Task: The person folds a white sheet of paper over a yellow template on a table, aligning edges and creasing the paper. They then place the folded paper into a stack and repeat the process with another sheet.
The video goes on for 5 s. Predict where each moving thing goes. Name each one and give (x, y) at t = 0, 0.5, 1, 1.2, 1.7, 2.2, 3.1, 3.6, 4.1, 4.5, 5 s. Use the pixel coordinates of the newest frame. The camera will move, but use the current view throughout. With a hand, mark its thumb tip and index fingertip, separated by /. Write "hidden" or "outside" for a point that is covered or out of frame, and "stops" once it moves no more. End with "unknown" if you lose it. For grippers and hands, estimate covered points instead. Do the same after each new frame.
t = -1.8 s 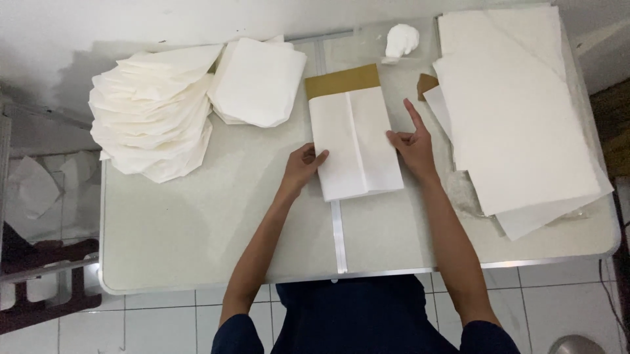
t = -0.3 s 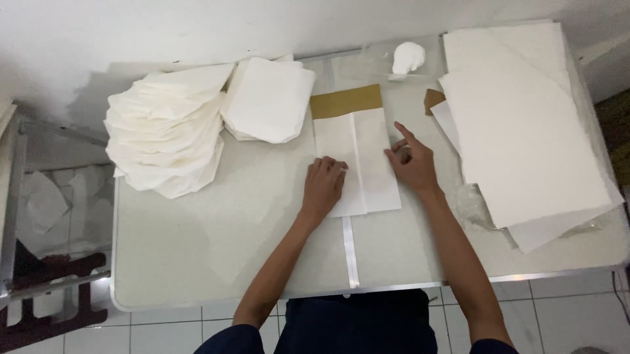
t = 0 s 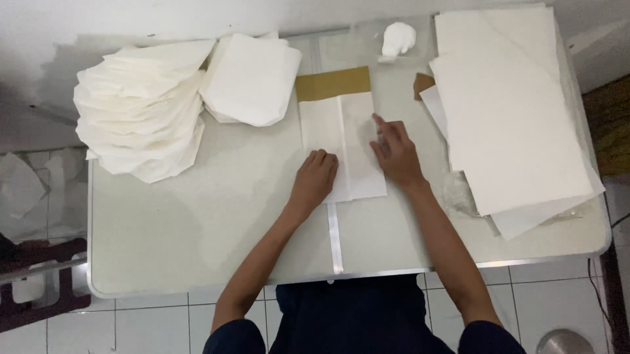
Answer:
yellow cardboard template: (334, 84) (334, 89) (337, 92) (338, 92) (339, 94) (337, 95) (339, 94) (338, 94) (334, 97) (331, 94) (338, 93)
left hand: (335, 165)/(334, 163) (337, 175)/(338, 171) (349, 214)/(326, 176) (347, 216)/(333, 174) (343, 176)/(331, 174) (346, 181)/(328, 169) (341, 213)/(308, 178) (335, 171)/(329, 173) (322, 182)/(314, 177) (322, 174)/(316, 170) (345, 166)/(339, 159)
right hand: (375, 142)/(376, 116) (348, 150)/(345, 146) (358, 205)/(344, 172) (367, 200)/(344, 173) (361, 186)/(336, 140) (365, 172)/(340, 119) (368, 206)/(356, 156) (363, 194)/(349, 150) (364, 175)/(346, 118) (361, 175)/(380, 108) (363, 171)/(378, 117)

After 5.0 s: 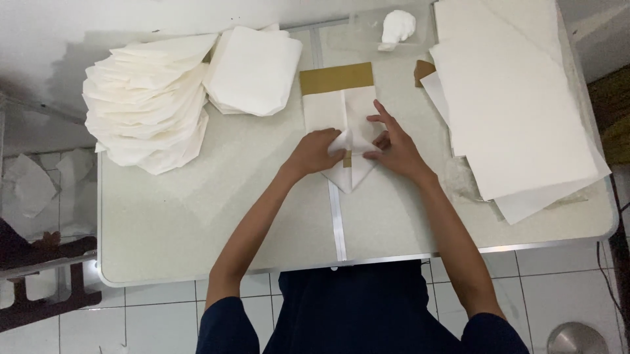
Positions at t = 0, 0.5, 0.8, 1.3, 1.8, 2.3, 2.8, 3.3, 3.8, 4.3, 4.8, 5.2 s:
left hand: (345, 152)/(339, 146) (354, 128)/(351, 129) (351, 122)/(348, 124) (362, 141)/(332, 98) (359, 128)/(335, 94) (354, 122)/(335, 93) (355, 121)/(335, 91) (357, 114)/(335, 90) (327, 158)/(327, 139) (324, 156)/(325, 136) (332, 150)/(329, 137) (341, 142)/(334, 84)
right hand: (364, 156)/(377, 101) (360, 156)/(378, 98) (369, 152)/(383, 102) (367, 144)/(389, 101) (356, 129)/(386, 76) (368, 141)/(401, 90) (355, 172)/(391, 115) (364, 161)/(381, 123) (360, 149)/(367, 109) (359, 149)/(365, 116) (357, 138)/(363, 113) (348, 125)/(366, 87)

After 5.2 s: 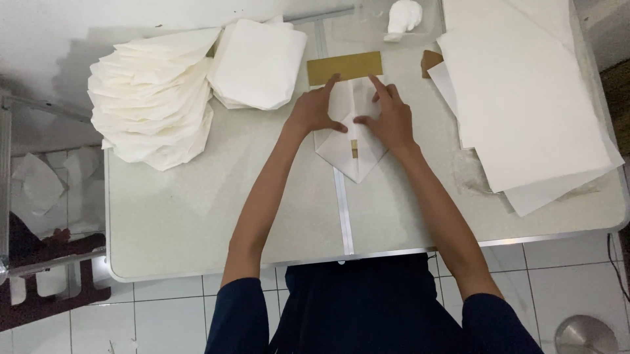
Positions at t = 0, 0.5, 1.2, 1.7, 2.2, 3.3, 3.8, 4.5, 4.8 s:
left hand: (347, 134)/(339, 75) (355, 117)/(338, 63) (355, 115)/(334, 63) (355, 115)/(335, 62) (354, 112)/(334, 76) (339, 130)/(341, 127) (340, 140)/(342, 134) stops
right hand: (354, 117)/(372, 77) (354, 108)/(376, 72) (349, 164)/(370, 106) (341, 177)/(360, 110) (373, 132)/(390, 87) (363, 128)/(364, 122) (367, 138)/(366, 132) (370, 134)/(370, 130) (363, 135)/(370, 128)

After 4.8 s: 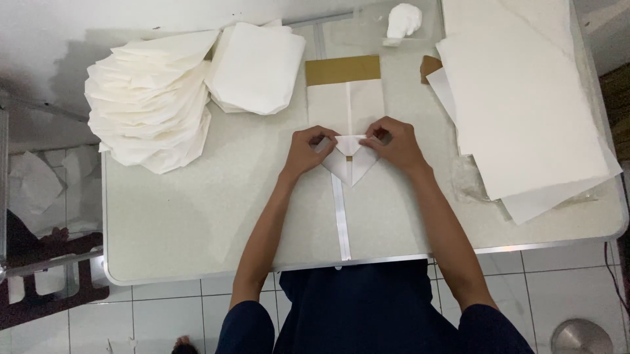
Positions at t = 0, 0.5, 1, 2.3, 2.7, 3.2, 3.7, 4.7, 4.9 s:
left hand: (336, 143)/(337, 138) (344, 144)/(338, 128) (345, 144)/(344, 131) (351, 177)/(349, 175) (351, 152)/(352, 151) (347, 150)/(339, 129) (346, 152)/(346, 124) (344, 158)/(318, 130) (342, 157)/(311, 138)
right hand: (361, 141)/(368, 135) (365, 140)/(366, 114) (355, 146)/(363, 109) (349, 154)/(343, 127) (358, 161)/(350, 127) (352, 155)/(352, 120) (354, 153)/(353, 115) (381, 129)/(392, 109) (383, 129)/(397, 106)

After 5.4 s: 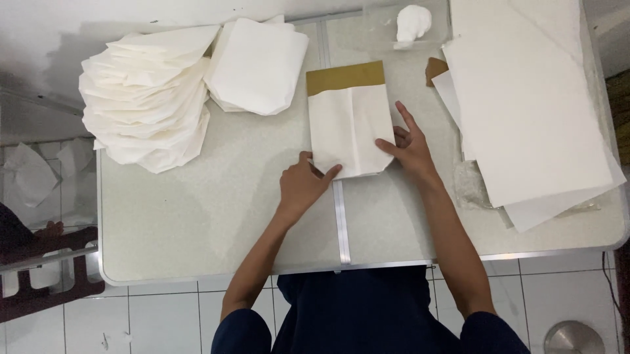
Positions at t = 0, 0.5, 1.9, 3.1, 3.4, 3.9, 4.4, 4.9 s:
yellow cardboard template: (345, 78) (354, 51) (319, 59) (277, 109) (279, 111) (285, 110) (338, 158) (370, 178)
white paper sheet folded into a bag: (351, 132) (356, 126) (350, 111) (338, 126) (344, 122) (382, 111) (407, 72) (341, 111)
left hand: (341, 166)/(314, 158) (343, 172)/(330, 150) (344, 155)/(321, 157) (268, 114)/(262, 117) (270, 121)/(269, 117) (235, 125)/(239, 118) (303, 129)/(297, 127) (306, 141)/(309, 113)
right hand: (377, 141)/(399, 103) (387, 155)/(397, 96) (378, 134)/(405, 94) (380, 134)/(399, 102) (385, 133)/(402, 99) (422, 117)/(442, 94) (432, 116)/(468, 95) (346, 160)/(341, 141)

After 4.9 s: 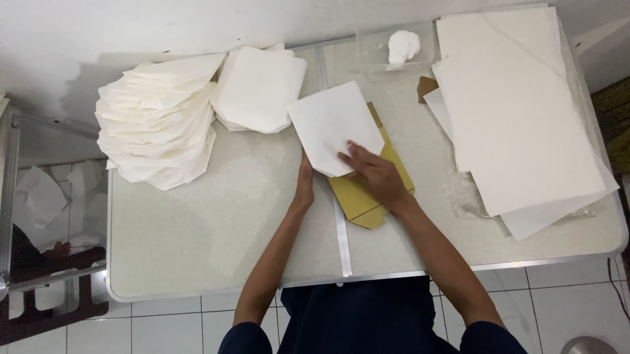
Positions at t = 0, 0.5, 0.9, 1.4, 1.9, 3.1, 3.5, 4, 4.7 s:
yellow cardboard template: (366, 189) (366, 189) (366, 189) (361, 162) (351, 165) (370, 139) (333, 121) (320, 113) (363, 133)
white paper sheet folded into a bag: (335, 128) (324, 123) (339, 132) (265, 102) (239, 85) (254, 74) stops
flat white paper sheet: (537, 218) (537, 218) (537, 218) (537, 218) (537, 218) (542, 211) (434, 140) (396, 141) (361, 197)
left hand: (304, 157)/(307, 131) (304, 153)/(305, 135) (315, 154)/(308, 141) (357, 178)/(362, 165) (341, 165)/(339, 143) (354, 145)/(333, 130) (302, 125)/(289, 120) (290, 115)/(278, 109) (322, 138)/(311, 114)
right hand: (343, 174)/(337, 155) (389, 136)/(407, 109) (375, 143)/(382, 121) (298, 96)/(319, 81) (275, 78)/(308, 62) (455, 112)/(464, 85) (386, 145)/(389, 112) (346, 162)/(342, 140) (398, 131)/(416, 100)

